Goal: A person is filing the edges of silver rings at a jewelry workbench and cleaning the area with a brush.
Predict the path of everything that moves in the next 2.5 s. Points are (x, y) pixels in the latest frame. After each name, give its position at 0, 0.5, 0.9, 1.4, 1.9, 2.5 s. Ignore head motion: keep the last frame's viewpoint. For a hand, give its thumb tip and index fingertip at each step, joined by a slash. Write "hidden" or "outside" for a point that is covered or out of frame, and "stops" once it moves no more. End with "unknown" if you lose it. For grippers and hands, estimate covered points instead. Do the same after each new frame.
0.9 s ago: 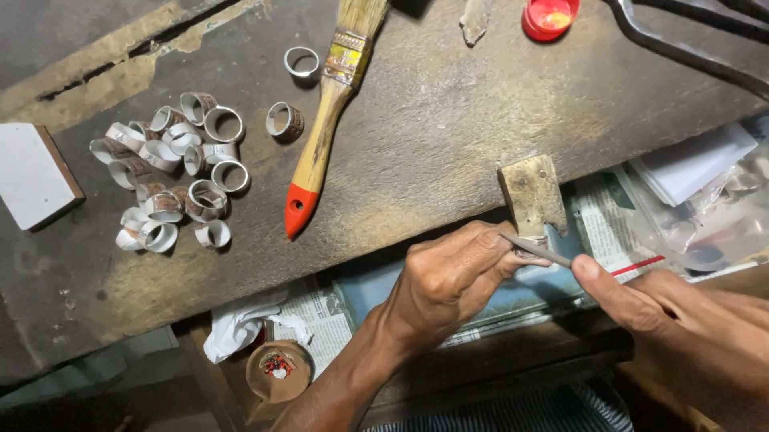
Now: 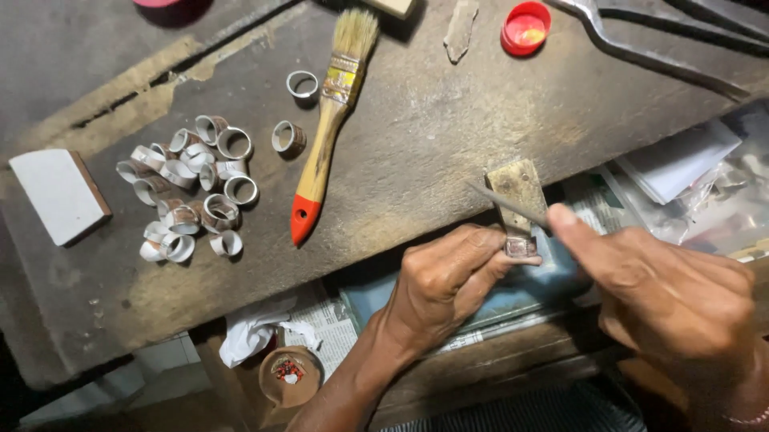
small metal hand file: (519, 210) (563, 267) (547, 291) (554, 272) (561, 267) (562, 267)
wide silver ring: (520, 247) (538, 274) (547, 276) (547, 286) (542, 277) (531, 276)
left hand: (517, 256)/(530, 251) (543, 294)/(555, 277) (554, 318)/(557, 265) (551, 311)/(552, 281) (530, 299)/(531, 265) (522, 295)/(525, 258)
right hand: (614, 253)/(562, 212) (566, 289)/(569, 271) (560, 297)/(559, 283) (564, 282)/(558, 266) (564, 283)/(572, 264) (555, 291)/(569, 266)

